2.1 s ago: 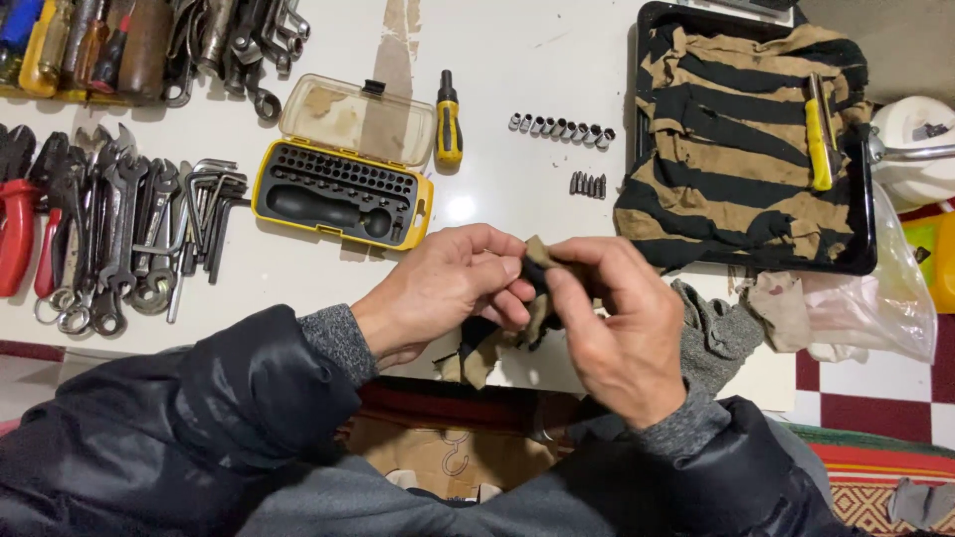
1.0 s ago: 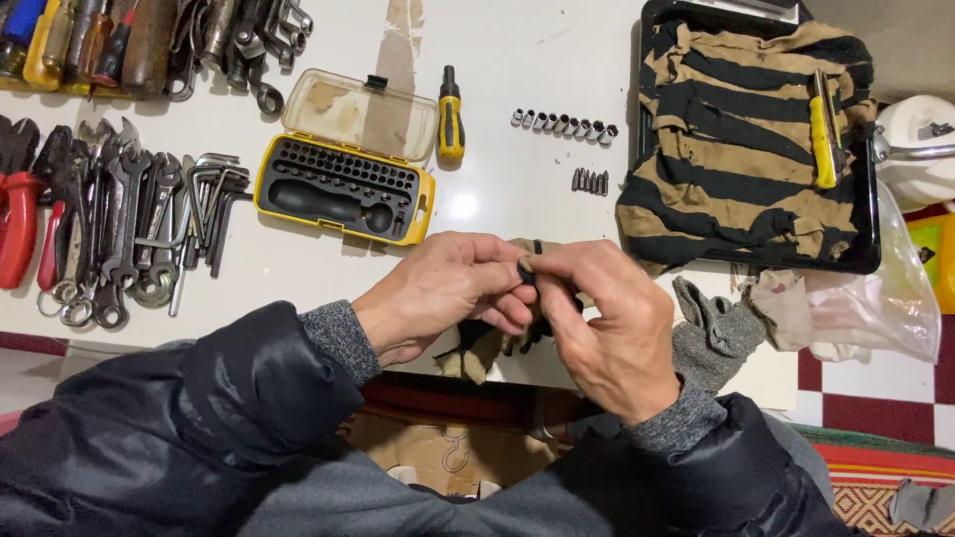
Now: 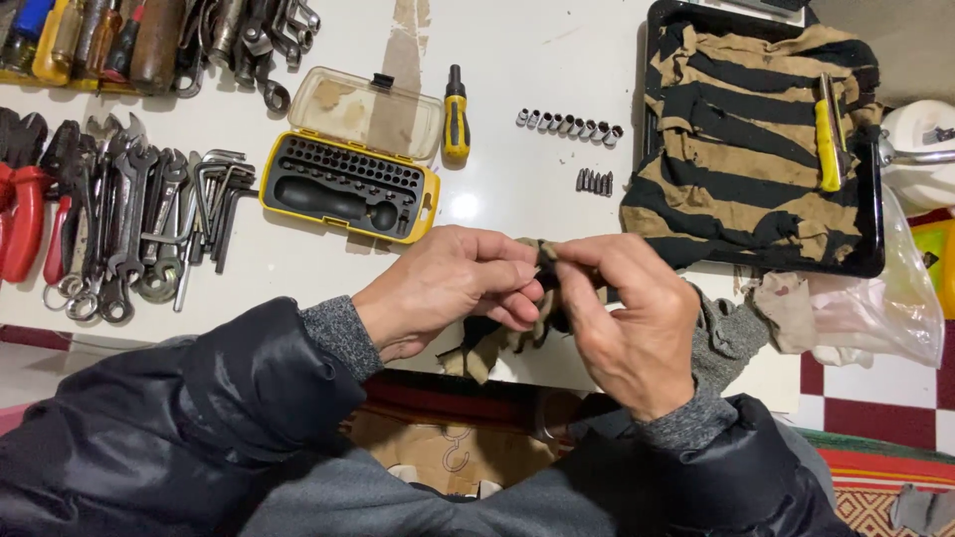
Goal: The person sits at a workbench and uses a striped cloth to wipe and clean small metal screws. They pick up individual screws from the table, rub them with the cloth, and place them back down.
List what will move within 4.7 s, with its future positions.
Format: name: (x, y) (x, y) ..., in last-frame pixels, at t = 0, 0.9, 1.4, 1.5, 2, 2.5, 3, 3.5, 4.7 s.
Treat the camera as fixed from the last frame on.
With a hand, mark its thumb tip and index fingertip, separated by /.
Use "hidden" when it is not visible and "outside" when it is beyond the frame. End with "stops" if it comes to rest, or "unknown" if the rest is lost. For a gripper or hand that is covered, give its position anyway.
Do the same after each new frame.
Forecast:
left hand: (528, 271)/(544, 270) (525, 266)/(540, 259) (521, 265)/(537, 258) (521, 263)/(537, 256) (519, 271)/(534, 264) (523, 274)/(532, 265) (524, 276)/(528, 265) (529, 281)/(536, 269) (521, 257)/(521, 249)
right hand: (562, 256)/(551, 250) (558, 259)/(550, 249) (570, 258)/(561, 246) (547, 267)/(533, 256) (542, 270)/(529, 261) (552, 273)/(544, 261) (583, 258)/(586, 234) (569, 265)/(575, 243) (572, 260)/(575, 237)

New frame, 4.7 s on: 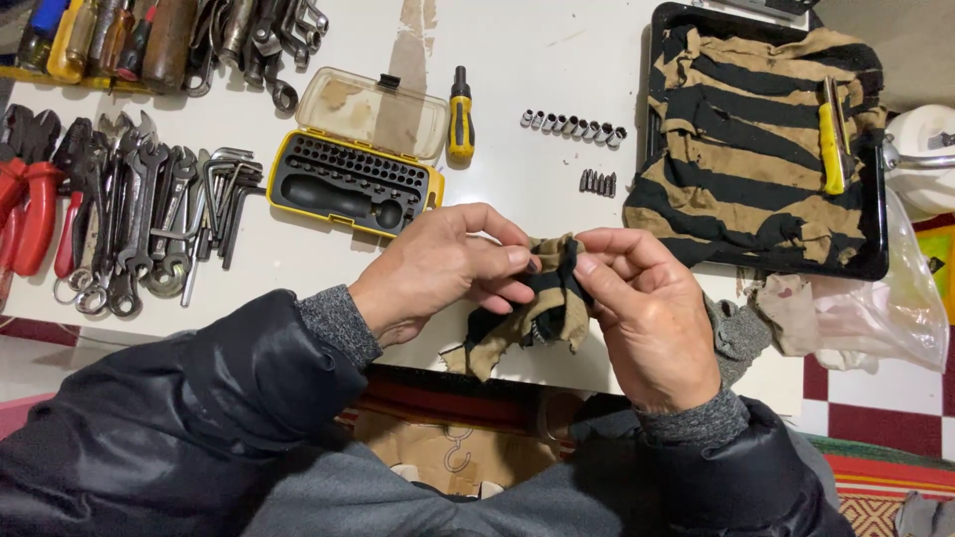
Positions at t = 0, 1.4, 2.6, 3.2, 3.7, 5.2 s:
left hand: (526, 255)/(526, 249) (531, 286)/(538, 299) (538, 284)/(540, 301) (534, 288)/(535, 308) (533, 288)/(540, 291) (530, 277)/(540, 275)
right hand: (576, 260)/(579, 237) (552, 278)/(545, 266) (553, 282)/(550, 268) (555, 290)/(544, 275) (567, 277)/(566, 255) (548, 280)/(546, 263)

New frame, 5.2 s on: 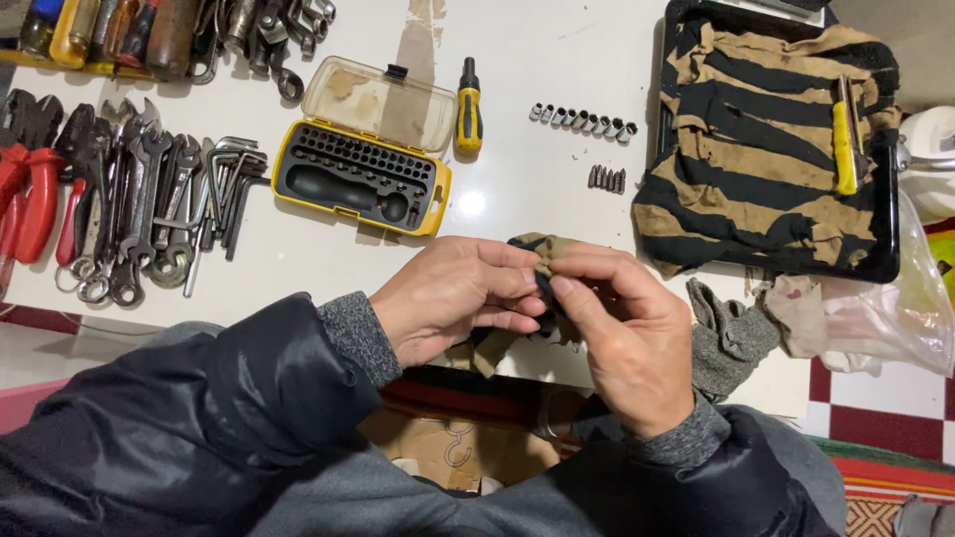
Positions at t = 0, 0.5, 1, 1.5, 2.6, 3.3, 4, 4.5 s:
right hand: (557, 277)/(556, 261) (566, 275)/(579, 247) (567, 268)/(576, 245) (564, 276)/(567, 259) (569, 281)/(570, 264) (568, 288)/(568, 272) (579, 276)/(581, 256) (573, 274)/(577, 250)

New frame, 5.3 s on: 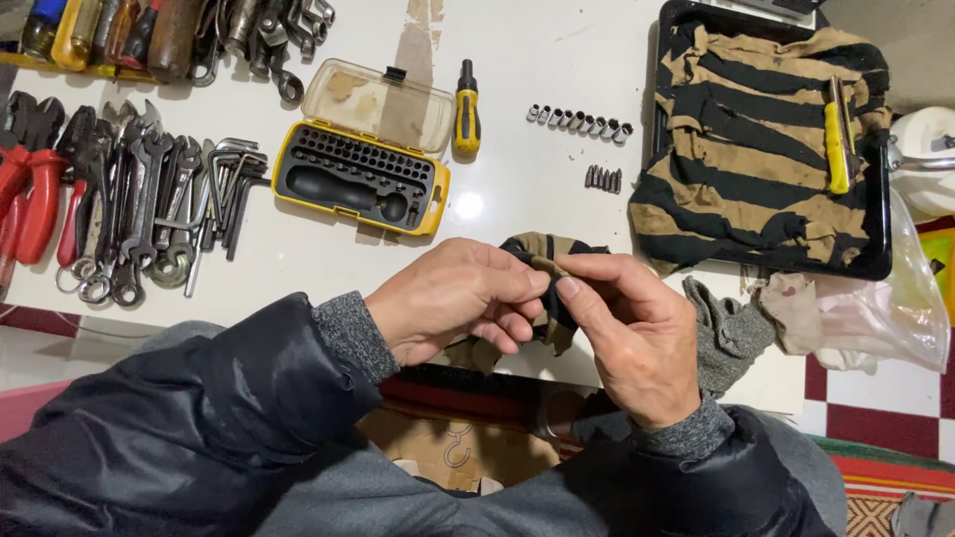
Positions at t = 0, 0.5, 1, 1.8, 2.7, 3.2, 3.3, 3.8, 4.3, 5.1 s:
small metal screwdriver bit: hidden hidden hidden hidden (549, 284) (535, 298) (537, 300) hidden hidden (543, 272)
left hand: (543, 286)/(546, 302) (543, 276)/(544, 284) (533, 291)/(538, 307) (531, 290)/(537, 301) (536, 281)/(527, 296) (525, 290)/(520, 311) (541, 281)/(529, 300) (521, 303)/(521, 317) (549, 292)/(538, 301) (530, 260)/(524, 275)
right hand: (566, 279)/(564, 257) (559, 293)/(558, 270) (567, 288)/(558, 266) (559, 302)/(554, 288) (589, 274)/(594, 251) (552, 298)/(547, 270) (554, 301)/(552, 275) (549, 309)/(555, 294) (570, 307)/(576, 292) (595, 278)/(587, 251)

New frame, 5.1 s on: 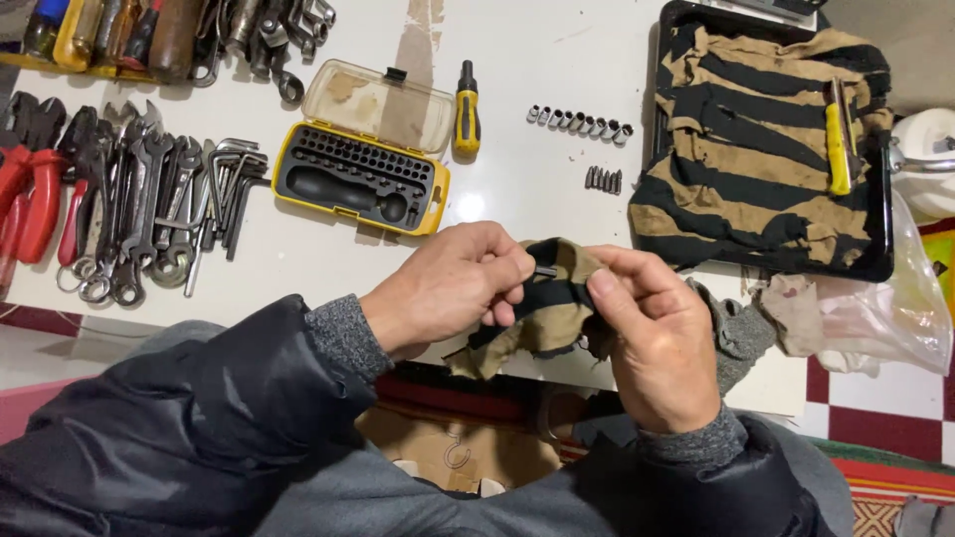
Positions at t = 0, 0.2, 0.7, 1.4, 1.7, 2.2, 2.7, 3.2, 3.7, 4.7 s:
left hand: (531, 261)/(525, 276) (537, 275)/(530, 295) (542, 267)/(539, 284) (541, 269)/(538, 284) (548, 276)/(543, 293) (540, 274)/(535, 289) (529, 292)/(527, 304) (535, 271)/(527, 291) (537, 252)/(534, 270) (533, 252)/(528, 269)
right hand: (595, 279)/(588, 252) (566, 295)/(557, 274) (601, 272)/(588, 255) (590, 285)/(584, 264) (584, 294)/(582, 273) (571, 293)/(570, 271) (568, 296)/(571, 280) (551, 308)/(557, 265) (576, 306)/(595, 248) (578, 299)/(573, 280)

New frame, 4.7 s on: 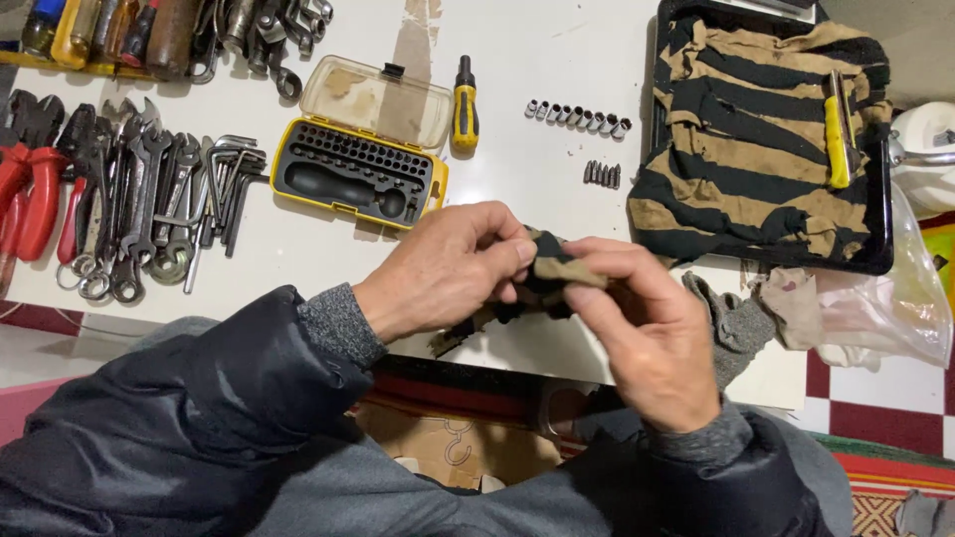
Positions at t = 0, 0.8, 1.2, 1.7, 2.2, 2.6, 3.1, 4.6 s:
tan and black striped rag: (540, 283) (550, 287) (553, 295) (551, 291) (550, 296) (549, 299) (549, 292) (554, 311)
left hand: (531, 246)/(527, 264) (534, 268)/(530, 284) (529, 279)/(528, 300) (532, 284)/(533, 297) (536, 272)/(532, 282) (525, 282)/(526, 296) (526, 274)/(533, 288) (538, 290)/(534, 288)
right hand: (576, 292)/(571, 273) (552, 293)/(545, 265) (552, 290)/(545, 291) (553, 292)/(547, 280) (551, 287)/(551, 282) (549, 292)/(550, 299) (577, 280)/(546, 261) (561, 306)/(566, 289)

